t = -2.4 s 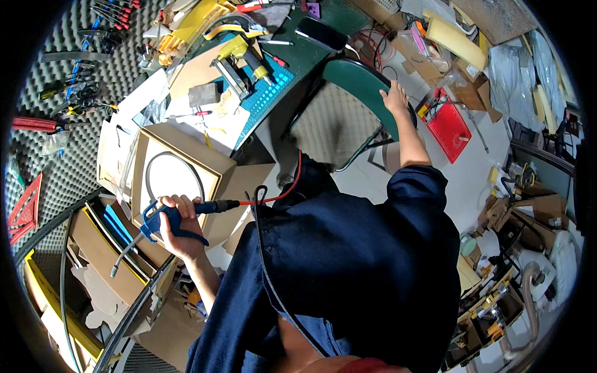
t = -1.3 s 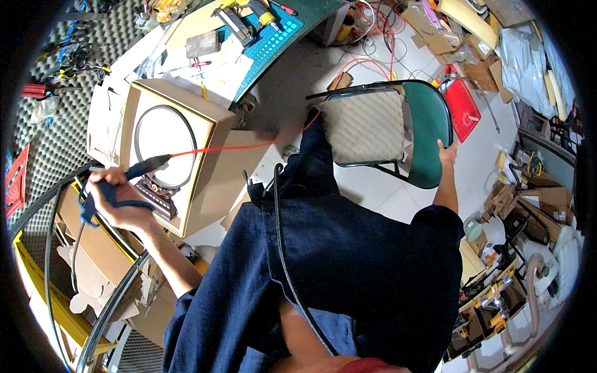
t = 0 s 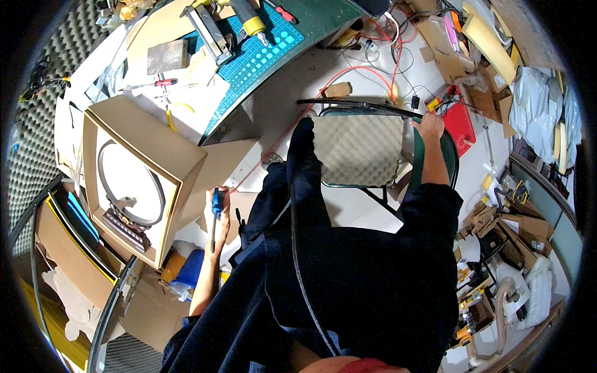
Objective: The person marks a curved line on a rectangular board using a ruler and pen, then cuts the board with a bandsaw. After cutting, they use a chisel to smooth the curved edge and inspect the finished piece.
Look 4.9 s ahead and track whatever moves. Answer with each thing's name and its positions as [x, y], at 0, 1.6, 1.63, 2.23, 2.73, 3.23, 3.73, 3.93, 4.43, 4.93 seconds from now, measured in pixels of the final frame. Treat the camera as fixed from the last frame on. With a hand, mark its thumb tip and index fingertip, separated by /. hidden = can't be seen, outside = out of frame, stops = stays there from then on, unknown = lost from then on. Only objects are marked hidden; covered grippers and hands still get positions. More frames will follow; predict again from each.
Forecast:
blue air blow gun with red hose: [217, 202] [191, 111] [195, 110] [201, 106] [205, 108] [207, 108] [229, 90] [181, 76] [87, 186] [139, 202]
green folding chair with foam cushion: [375, 151] [370, 121] stops
left hand: [225, 195]/[224, 190] [184, 96]/[196, 102] [188, 94]/[200, 100] [198, 92]/[205, 109] [209, 96]/[212, 115] [215, 97]/[215, 112] [245, 77]/[246, 86] [178, 58]/[229, 44] [70, 223]/[88, 173] [140, 231]/[131, 234]
right hand: [412, 123]/[428, 120] [412, 97]/[421, 94] [410, 84]/[418, 81] [359, 4]/outside [363, 8]/[367, 3] [376, 16]/[379, 13] [435, 65]/[429, 60] [307, 122]/[269, 52] [167, 229]/[153, 176] [151, 221]/[170, 200]

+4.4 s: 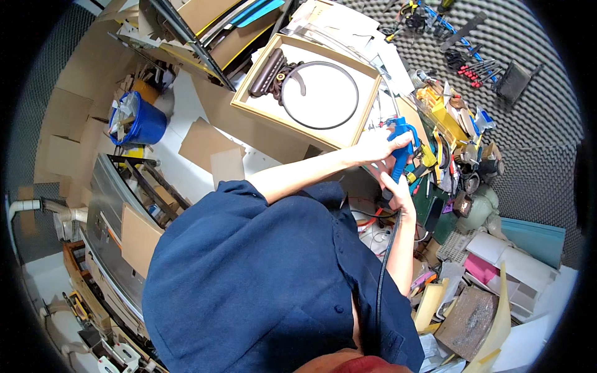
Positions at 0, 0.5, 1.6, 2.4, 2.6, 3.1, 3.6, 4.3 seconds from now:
blue air blow gun with red hose: [403, 138] [353, 134] [334, 119] [330, 121] [329, 100] [308, 59] [375, 119] [401, 160]
left hand: [406, 135]/[411, 146] [272, 94]/[267, 83] [266, 92]/[257, 78] stops
right hand: [379, 174]/[379, 155] [346, 143]/[349, 153] [330, 126]/[336, 150] [325, 133]/[334, 156] [319, 110]/[324, 132] [300, 70]/[308, 86] [369, 127]/[371, 152] [385, 165]/[395, 182]

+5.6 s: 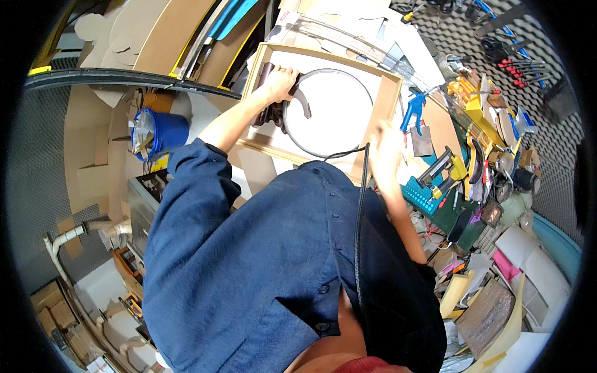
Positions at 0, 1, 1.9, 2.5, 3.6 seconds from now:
left hand: [289, 98]/[293, 73] [267, 120]/[271, 96] [281, 98]/[258, 85] [278, 96]/[257, 82] [278, 122]/[303, 80]
right hand: [376, 137]/[383, 124] [314, 113]/[326, 100] [303, 103]/[311, 93] stops

